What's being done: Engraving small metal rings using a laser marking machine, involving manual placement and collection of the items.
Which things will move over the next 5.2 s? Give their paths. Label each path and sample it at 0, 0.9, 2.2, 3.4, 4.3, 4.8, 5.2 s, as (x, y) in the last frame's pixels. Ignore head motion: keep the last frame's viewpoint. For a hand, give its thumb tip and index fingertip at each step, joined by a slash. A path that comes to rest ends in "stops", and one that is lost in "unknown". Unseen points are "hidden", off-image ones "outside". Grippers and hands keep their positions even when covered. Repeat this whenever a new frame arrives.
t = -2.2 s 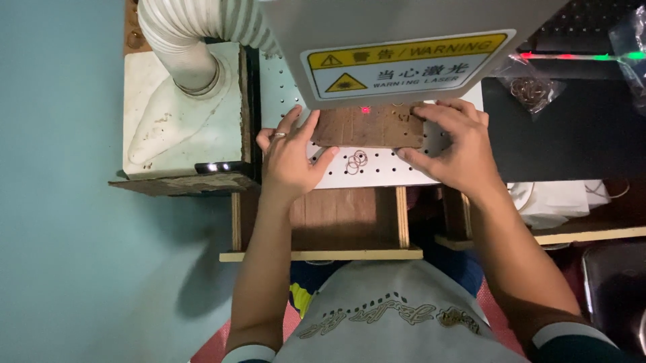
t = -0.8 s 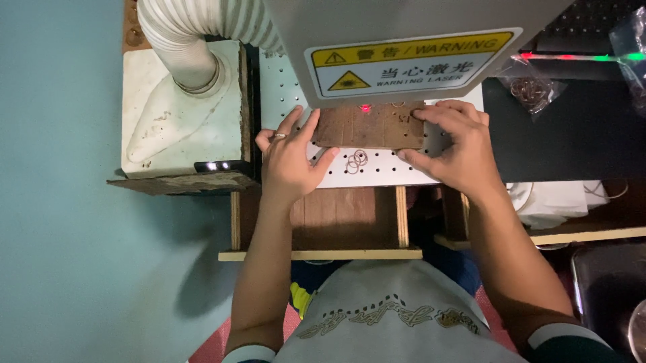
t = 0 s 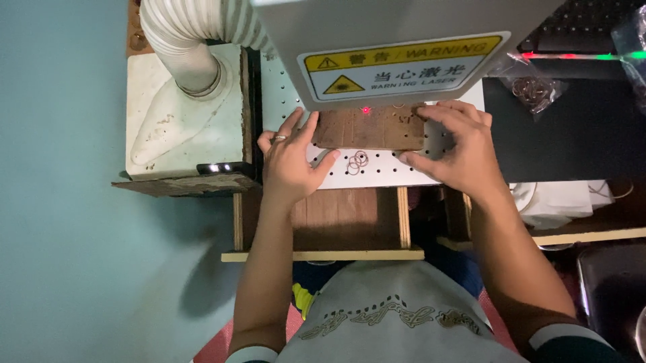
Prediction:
small metal ring: (352, 168) (352, 168) (352, 168) (366, 172) (365, 170) (371, 168) (373, 183)
small metal ring: hidden hidden hidden hidden (369, 169) (372, 171) (371, 193)
left hand: (336, 155)/(315, 114) (334, 158)/(314, 113) (334, 153)/(327, 119) (368, 174)/(361, 176) (357, 169)/(353, 171) (355, 170)/(355, 170) (372, 185)/(377, 187)
right hand: (405, 159)/(419, 115) (384, 98)/(382, 91) (420, 91)/(426, 89) (371, 179)/(366, 173) (377, 177)/(385, 176) (378, 175)/(383, 172) (373, 188)/(384, 174)

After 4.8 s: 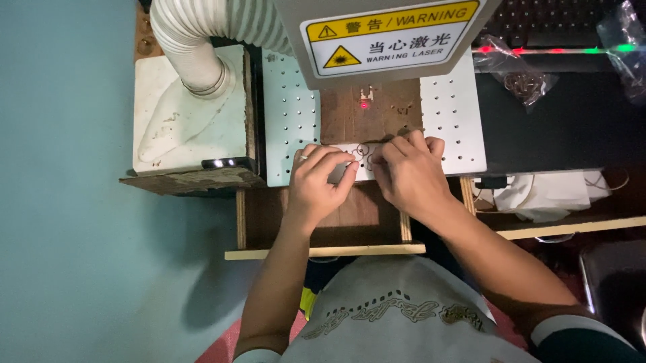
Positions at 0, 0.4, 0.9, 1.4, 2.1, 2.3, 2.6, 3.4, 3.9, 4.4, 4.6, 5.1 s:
small metal ring: (370, 161) (373, 171) (367, 156) (367, 102) stops
small metal ring: (371, 165) (371, 184) (371, 171) (372, 159) stops
left hand: (355, 159)/(355, 159) (371, 172)/(376, 172) (363, 157)/(362, 159) (356, 122)/(348, 111) (356, 106)/(356, 102) (356, 107)/(357, 102) (356, 107)/(353, 100) (342, 148)/(317, 104) stops
right hand: (378, 167)/(381, 163) (372, 176)/(382, 162) (367, 160)/(369, 160) (375, 105)/(380, 102) (375, 104)/(382, 98) (375, 100)/(381, 98) (375, 105)/(383, 100) (395, 147)/(406, 108) (396, 147)/(407, 107) stops

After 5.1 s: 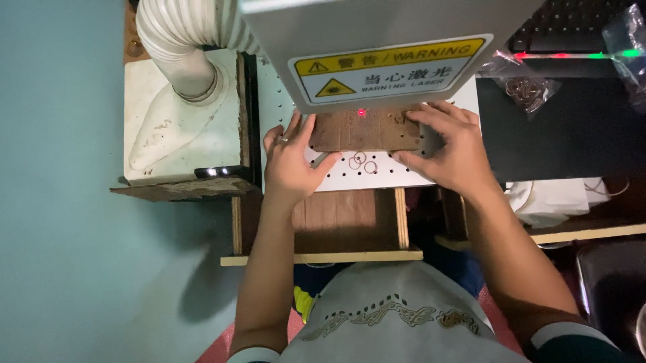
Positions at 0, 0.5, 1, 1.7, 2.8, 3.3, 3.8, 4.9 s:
small metal ring: (361, 112) (361, 112) (361, 112) (388, 200) (406, 201) (385, 94) hidden hidden
small metal ring: (354, 162) (354, 162) (354, 162) (354, 162) (354, 162) (355, 164) (356, 168) (366, 170)
left hand: (339, 158)/(312, 113) (340, 159)/(307, 110) (338, 161)/(302, 112) (384, 220)/(378, 205) (389, 221)/(380, 206) (353, 175)/(348, 166) (353, 170)/(353, 166) (363, 177)/(351, 167)
right hand: (400, 157)/(410, 115) (399, 155)/(413, 112) (375, 111)/(377, 86) (386, 208)/(385, 207) (402, 203)/(405, 204) (393, 86)/(405, 79) (404, 126)/(408, 121) (368, 173)/(370, 173)

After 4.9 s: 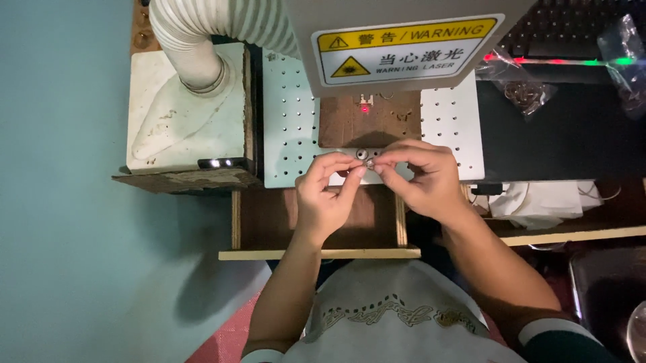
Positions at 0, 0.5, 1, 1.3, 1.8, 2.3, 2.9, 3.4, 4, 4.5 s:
small metal ring: (368, 163) (366, 113) (362, 112) (363, 111) (367, 102) stops
left hand: (365, 170)/(354, 160) (356, 122)/(348, 104) (356, 111)/(354, 107) (357, 109)/(356, 106) (346, 124)/(332, 105) (340, 149)/(316, 108) (341, 151)/(317, 110) stops
right hand: (371, 165)/(373, 165) (379, 112)/(385, 104) (375, 109)/(381, 102) (379, 108)/(383, 102) (399, 112)/(416, 97) (401, 154)/(412, 105) (397, 154)/(409, 106) (398, 155)/(409, 107) (401, 156)/(412, 108) (403, 156)/(415, 108)

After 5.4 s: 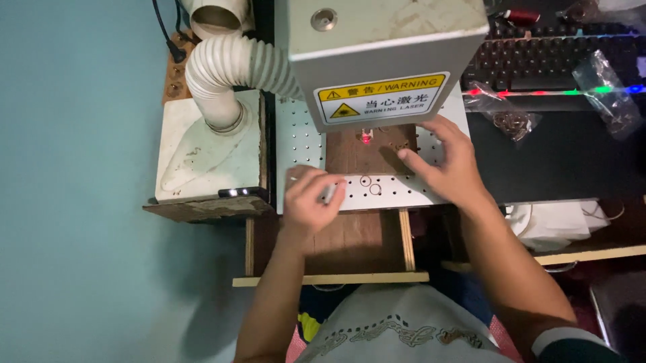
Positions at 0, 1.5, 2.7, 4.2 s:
small metal ring: (365, 180) (372, 202) (380, 201) hidden
left hand: (346, 184)/(344, 181) (361, 204)/(368, 206) (375, 199)/(373, 201) (351, 187)/(349, 190)
right hand: (402, 154)/(415, 123) (377, 205)/(379, 202) (382, 203)/(387, 199) (472, 178)/(475, 172)

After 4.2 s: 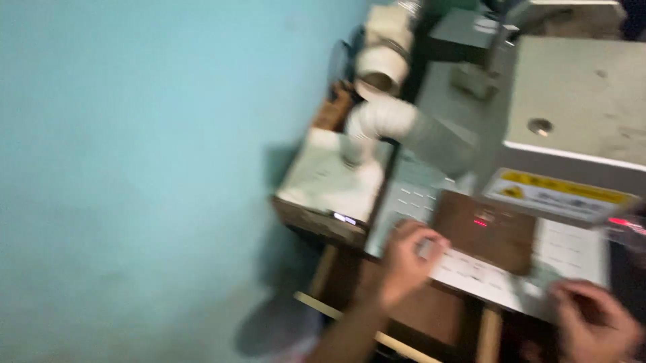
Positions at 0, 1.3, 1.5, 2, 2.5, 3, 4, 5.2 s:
left hand: (445, 240)/(440, 242) (463, 202)/(461, 197) (467, 202)/(464, 196) (474, 204)/(470, 197) (469, 205)/(466, 198) (481, 206)/(481, 199) (473, 206)/(477, 200) (473, 205)/(474, 202)
right hand: (558, 289)/(564, 285) (492, 210)/(492, 206) (486, 209)/(488, 207) stops

